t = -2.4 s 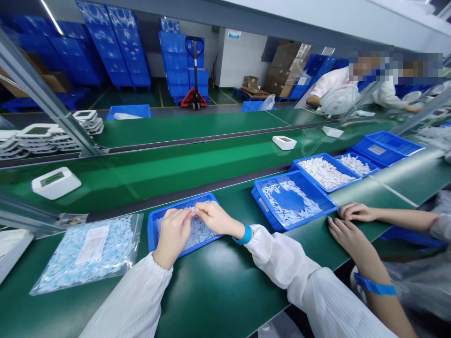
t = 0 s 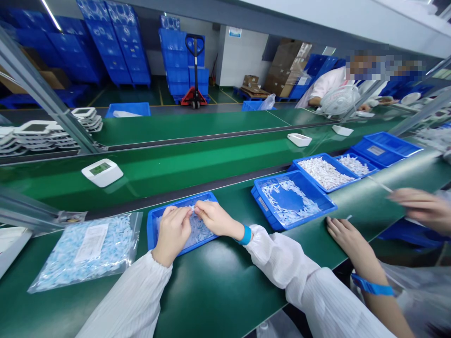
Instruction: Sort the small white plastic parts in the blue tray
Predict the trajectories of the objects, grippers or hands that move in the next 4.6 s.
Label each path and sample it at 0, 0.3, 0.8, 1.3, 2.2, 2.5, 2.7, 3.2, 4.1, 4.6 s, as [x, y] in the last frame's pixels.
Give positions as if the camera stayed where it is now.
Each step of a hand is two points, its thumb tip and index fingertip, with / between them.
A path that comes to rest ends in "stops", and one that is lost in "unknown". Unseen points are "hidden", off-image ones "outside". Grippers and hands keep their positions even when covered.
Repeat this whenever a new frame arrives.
left hand: [188, 212]/[193, 212] [186, 216]/[196, 216] [194, 214]/[197, 214] [191, 212]/[193, 210] [189, 216]/[200, 215] [190, 213]/[194, 211] [190, 212]/[194, 211] [190, 212]/[193, 212] [186, 213]/[189, 200] [180, 220]/[184, 215]

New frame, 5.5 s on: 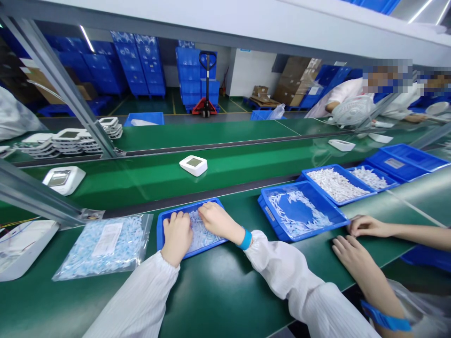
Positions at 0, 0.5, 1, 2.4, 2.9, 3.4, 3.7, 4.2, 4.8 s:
left hand: [187, 221]/[188, 223] [187, 221]/[190, 221] [187, 219]/[191, 219] [196, 214]/[198, 214] [195, 215]/[199, 217] [191, 218]/[197, 222] [191, 220]/[198, 225] [194, 215]/[198, 215] [189, 223]/[197, 226]

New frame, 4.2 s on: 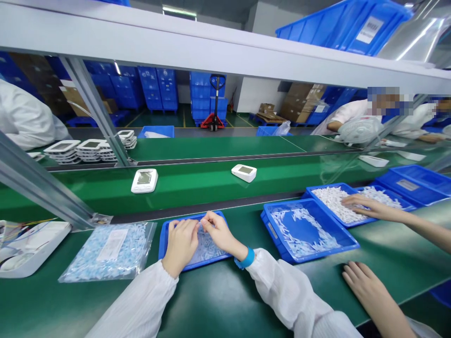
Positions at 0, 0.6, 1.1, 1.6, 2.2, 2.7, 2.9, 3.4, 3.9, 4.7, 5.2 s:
left hand: [196, 226]/[201, 226] [191, 234]/[199, 237] [193, 228]/[200, 228] [194, 224]/[196, 227] [201, 228]/[205, 228] [192, 227]/[198, 225] [193, 233]/[200, 229] [191, 235]/[196, 233] [193, 225]/[198, 227] [197, 227]/[202, 226] [199, 227]/[201, 228]
right hand: [202, 219]/[204, 226] [200, 226]/[205, 236] [200, 221]/[204, 232] [199, 224]/[196, 228] [211, 221]/[213, 229] [288, 211]/[294, 215] [253, 212]/[253, 214] [215, 230]/[212, 232] [211, 219]/[206, 223] [204, 217]/[205, 216] [201, 223]/[200, 222]

